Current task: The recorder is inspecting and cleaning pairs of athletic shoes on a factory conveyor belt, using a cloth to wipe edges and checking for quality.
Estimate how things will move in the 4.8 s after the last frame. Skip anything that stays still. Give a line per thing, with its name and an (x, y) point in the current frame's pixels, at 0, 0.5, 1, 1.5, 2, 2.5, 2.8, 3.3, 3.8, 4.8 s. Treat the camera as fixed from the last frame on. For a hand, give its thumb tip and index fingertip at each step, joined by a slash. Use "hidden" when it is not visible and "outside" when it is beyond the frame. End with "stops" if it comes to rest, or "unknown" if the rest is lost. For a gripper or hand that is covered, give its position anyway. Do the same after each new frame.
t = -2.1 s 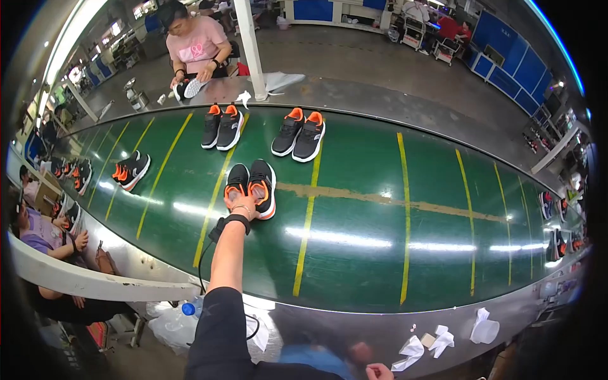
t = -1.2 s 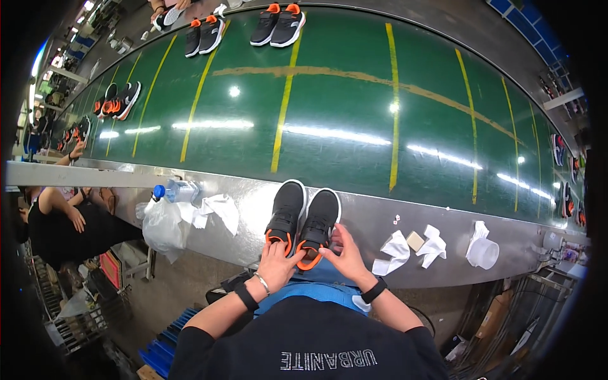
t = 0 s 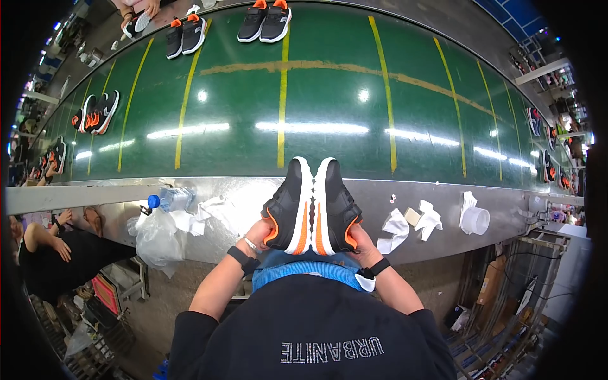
black and orange sneaker (right foot): (334, 206) (336, 213) (338, 219) (329, 240) (344, 243) (351, 248) (356, 249) (346, 238) (323, 221) (340, 228)
white wiping cloth: (393, 231) (393, 231) (393, 231) (393, 230) (408, 236) (375, 207) (386, 195) (398, 199) (388, 191) (392, 220)
left hand: (280, 219)/(290, 217) (277, 219)/(285, 213) (263, 232)/(252, 201) (323, 245)/(322, 232) (343, 255)/(325, 227) (347, 264)/(335, 233) (351, 268)/(342, 232) (331, 256)/(341, 234) (312, 210)/(344, 220) (329, 220)/(336, 224)
right hand: (341, 227)/(333, 219) (342, 233)/(338, 218) (339, 236)/(332, 228) (388, 240)/(395, 235) (408, 237)/(411, 237) (376, 212)/(376, 207) (382, 197)/(384, 194) (397, 195)/(394, 192) (387, 185)/(385, 183) (388, 230)/(392, 220)

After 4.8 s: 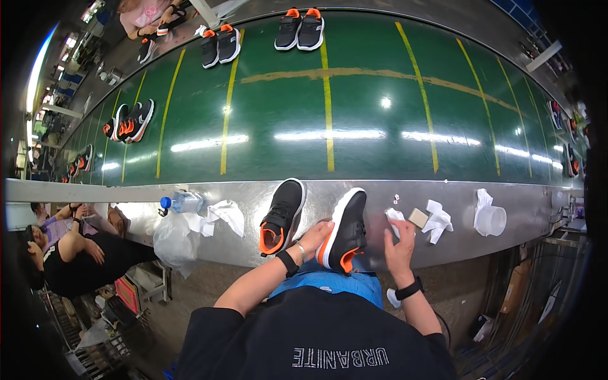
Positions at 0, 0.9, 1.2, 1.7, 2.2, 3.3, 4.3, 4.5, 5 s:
black and orange sneaker (left foot): (282, 217) (278, 213) (282, 212) (285, 216) (287, 216) (288, 217) (292, 212) (301, 211) (301, 211)
black and orange sneaker (right foot): (344, 230) (329, 224) (344, 217) (342, 217) (341, 219) (327, 213) (335, 212) (331, 213) (325, 213)
white wiping cloth: (394, 220) (399, 225) (399, 225) (399, 225) (399, 225) (399, 225) (399, 225) (399, 225) (461, 242)
left hand: (331, 222)/(340, 226) (282, 227)/(291, 224) (284, 234)/(294, 223) (283, 231)/(292, 225) (279, 225)/(287, 219) (279, 222)/(278, 208) (275, 217)/(269, 205) (286, 230)/(284, 219) (315, 242)/(310, 242)
right hand: (391, 232)/(395, 220) (339, 243)/(333, 230) (357, 231)/(347, 225) (359, 234)/(354, 219) (351, 240)/(357, 212) (341, 229)/(358, 203) (348, 220)/(351, 211) (374, 222)/(382, 213) (469, 229)/(469, 226)

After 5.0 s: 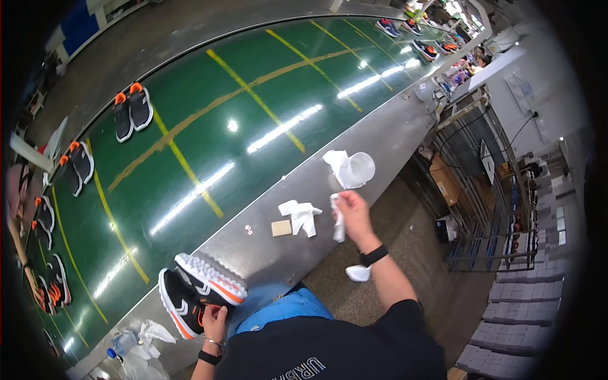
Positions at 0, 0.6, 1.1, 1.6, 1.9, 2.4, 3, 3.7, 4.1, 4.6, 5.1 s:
black and orange sneaker (right foot): (210, 281) (209, 281) (219, 266) (218, 265) (219, 263) (217, 262) (218, 264) (220, 266) (222, 266) (221, 269) (214, 277)
white wiping cloth: (337, 217) (363, 173) (314, 216) (241, 267) (236, 262) (232, 260) (218, 264) (218, 246) (197, 232) (267, 257) (269, 248)
left hand: (222, 307)/(221, 309) (220, 300)/(220, 314) (239, 287)/(237, 297) (244, 285)/(243, 290) (248, 283)/(247, 292) (249, 283)/(247, 293) (250, 285)/(248, 292) (248, 288)/(246, 299) (249, 285)/(248, 296) (248, 291)/(245, 293) (185, 319)/(168, 315)
right hand: (336, 200)/(335, 198) (362, 173)/(362, 171) (311, 213)/(310, 208) (238, 270)/(236, 266) (234, 263)/(233, 259) (232, 263)/(230, 258) (223, 262)/(220, 261) (219, 246)/(219, 243) (198, 232)/(197, 231) (268, 256)/(266, 254) (245, 275)/(237, 252)

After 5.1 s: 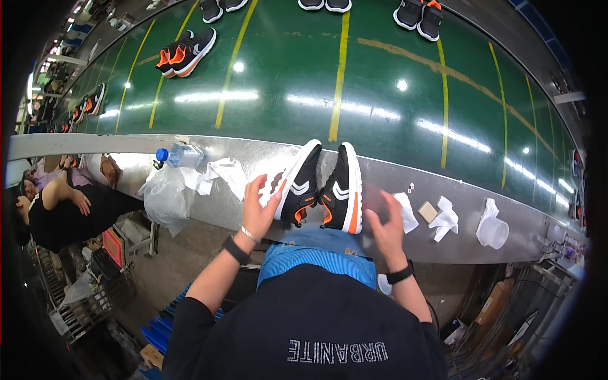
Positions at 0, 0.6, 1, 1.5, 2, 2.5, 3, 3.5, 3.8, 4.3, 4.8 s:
black and orange sneaker (left foot): (298, 185) (303, 160) (308, 156) (310, 171) (304, 175) (302, 184) (303, 183) (295, 181) (296, 180) (320, 179) (362, 143)
black and orange sneaker (right foot): (343, 189) (358, 173) (353, 164) (347, 178) (348, 185) (351, 193) (352, 194) (358, 201) (358, 200) (354, 186) (394, 138)
left hand: (276, 194)/(265, 176) (282, 149)/(299, 153) (286, 147)/(312, 149) (289, 172)/(300, 171) (288, 201)/(297, 190) (289, 205)/(298, 196) (291, 200)/(299, 194) (278, 191)/(276, 165) (274, 189)/(271, 163) (316, 207)/(306, 192) (307, 127)/(299, 117)
right hand: (369, 213)/(384, 192) (385, 168)/(370, 161) (383, 161)/(359, 150) (366, 188)/(363, 180) (350, 212)/(349, 197) (352, 221)/(348, 209) (352, 222)/(352, 205) (369, 223)/(380, 198) (371, 226)/(382, 200) (355, 212)/(373, 196) (378, 184)/(381, 167)

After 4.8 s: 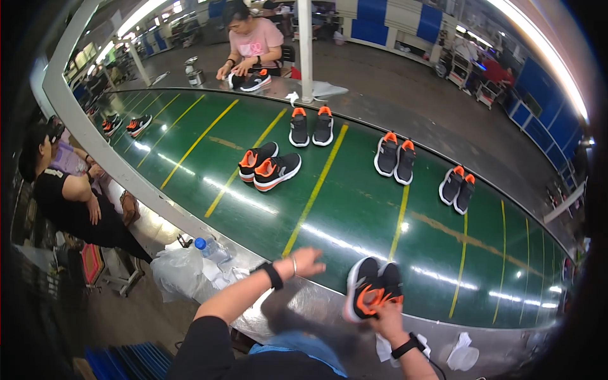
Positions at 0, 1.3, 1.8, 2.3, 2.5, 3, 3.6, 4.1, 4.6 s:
black and orange sneaker (left foot): (362, 288) (429, 260) stops
black and orange sneaker (right foot): (388, 288) (444, 269) stops
black and orange sneaker (left foot): (257, 160) (309, 279) (298, 307) (305, 307) (304, 307) (302, 304) (298, 304) (293, 299) (288, 299)
black and orange sneaker (right foot): (277, 171) (330, 292) (336, 323) (338, 321) (337, 322) (337, 321) (334, 325) stops
left hand: (323, 268)/(318, 257) (305, 314)/(303, 290) (279, 330)/(274, 308) (284, 319)/(293, 316) (285, 318)/(293, 316) (285, 315)/(294, 312) (279, 309)/(287, 303) (273, 303)/(281, 281) (265, 302)/(273, 282)
right hand: (367, 321)/(372, 309) outside (352, 340)/(368, 329) (338, 336)/(337, 327) (334, 338)/(333, 329) (335, 339)/(333, 328) (334, 337)/(338, 324) (334, 342)/(351, 323) (329, 342)/(348, 323)

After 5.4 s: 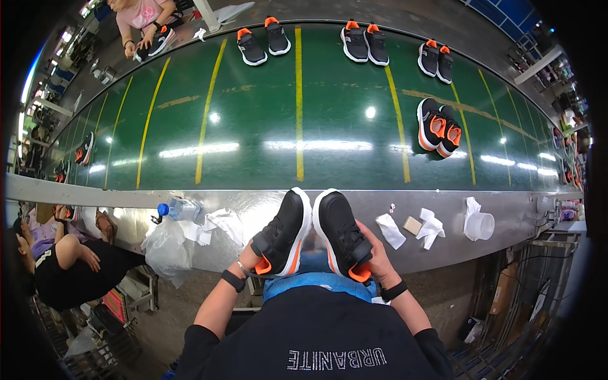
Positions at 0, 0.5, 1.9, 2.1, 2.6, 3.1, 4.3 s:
white wiping cloth: (390, 231) (390, 231) (378, 225) (360, 230) (295, 202) stops
black and orange sneaker (left foot): (283, 233) (283, 226) (293, 225) (291, 227) (292, 235) stops
black and orange sneaker (right foot): (343, 234) (340, 231) (331, 219) stops
left hand: (272, 243)/(275, 234) (273, 240)/(271, 220) (290, 243)/(273, 215) (290, 228)/(274, 205) (294, 236)/(279, 217) stops
right hand: (351, 252)/(353, 220) (348, 249)/(355, 219) (379, 222)/(378, 216) (358, 219)/(357, 214) (296, 203)/(297, 202) (297, 208)/(298, 207) (295, 209)/(293, 206)

